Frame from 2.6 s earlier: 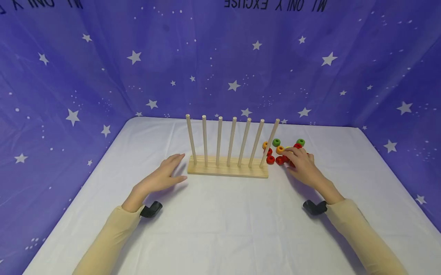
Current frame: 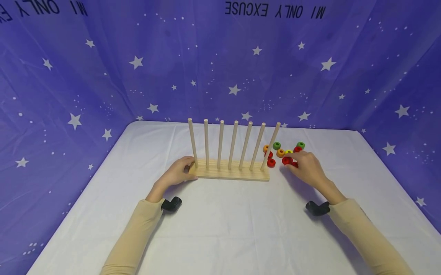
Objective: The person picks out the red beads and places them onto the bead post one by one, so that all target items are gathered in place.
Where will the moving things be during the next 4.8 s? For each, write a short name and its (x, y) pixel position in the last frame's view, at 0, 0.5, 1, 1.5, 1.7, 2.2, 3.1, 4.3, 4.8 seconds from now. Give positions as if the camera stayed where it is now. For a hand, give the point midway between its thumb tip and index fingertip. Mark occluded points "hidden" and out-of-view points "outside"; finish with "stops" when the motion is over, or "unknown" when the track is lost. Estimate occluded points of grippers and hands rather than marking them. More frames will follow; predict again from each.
red wooden bead: (287, 160) (288, 151) (290, 142) (290, 130) (290, 129) (287, 124) (279, 122) (275, 131) (273, 139)
right hand: (286, 162) (287, 153) (289, 143) (288, 131) (289, 129) (287, 124) (278, 121) (275, 132) (272, 138)

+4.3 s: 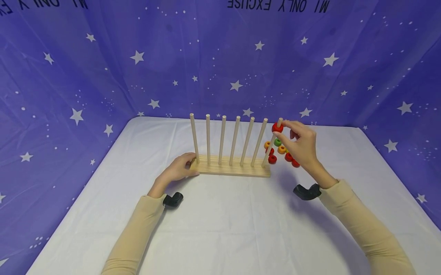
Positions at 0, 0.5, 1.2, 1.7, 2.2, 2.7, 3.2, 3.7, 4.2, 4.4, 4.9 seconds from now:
red wooden bead: (277, 128) (275, 135) (270, 146) (267, 153) (266, 160) (264, 163) stops
right hand: (277, 128) (274, 135) (270, 148) (267, 156) (264, 161) (263, 165) (266, 164) (274, 158) stops

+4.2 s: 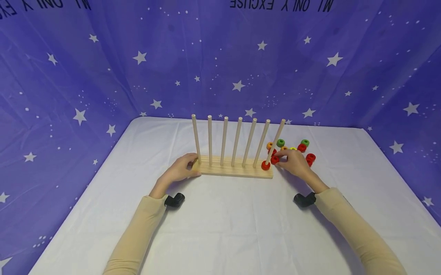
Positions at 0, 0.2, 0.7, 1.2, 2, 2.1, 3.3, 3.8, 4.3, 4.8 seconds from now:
red wooden bead: (275, 160) (275, 160) (277, 159) (281, 155) (287, 146) (288, 144) (291, 128) (290, 123) (286, 121) (284, 120)
right hand: (275, 160) (275, 161) (276, 161) (281, 156) (287, 147) (289, 145) (292, 129) (291, 124) (287, 120) (283, 119)

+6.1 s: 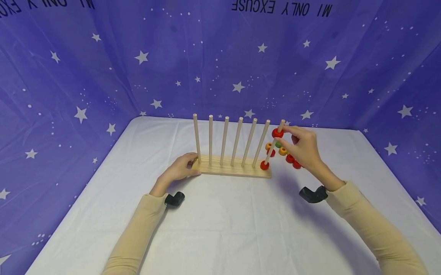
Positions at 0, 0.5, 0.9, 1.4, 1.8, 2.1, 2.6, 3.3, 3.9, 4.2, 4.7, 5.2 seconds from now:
red wooden bead: (277, 134) (274, 141) (271, 148) (268, 156) (266, 160) stops
right hand: (278, 134) (274, 143) (270, 151) (268, 158) (266, 162) (265, 164) (267, 165) (273, 153) (269, 153) (270, 154) (271, 155) (275, 155)

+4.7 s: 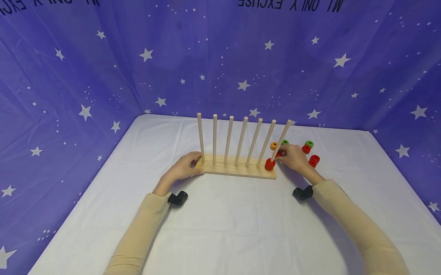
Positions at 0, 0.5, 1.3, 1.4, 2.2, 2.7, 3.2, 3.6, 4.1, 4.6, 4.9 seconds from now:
red wooden bead: (278, 154) (281, 155) (289, 147) (291, 146) (293, 139) (295, 135) (298, 129) (297, 126) (295, 123) (291, 119) (291, 119)
right hand: (276, 155) (280, 155) (288, 148) (290, 147) (292, 140) (294, 135) (297, 128) (297, 125) (295, 123) (291, 118) (290, 118)

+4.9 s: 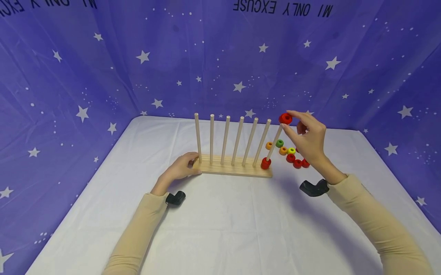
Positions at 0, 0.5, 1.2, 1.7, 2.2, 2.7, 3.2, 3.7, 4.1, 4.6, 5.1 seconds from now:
red wooden bead: (285, 118) (282, 123) (279, 131) (276, 139) (273, 145) (270, 153) (268, 158) stops
right hand: (285, 118) (282, 123) (279, 131) (275, 140) (272, 147) (269, 156) (267, 160) (268, 159) (281, 154) (289, 155) (292, 156)

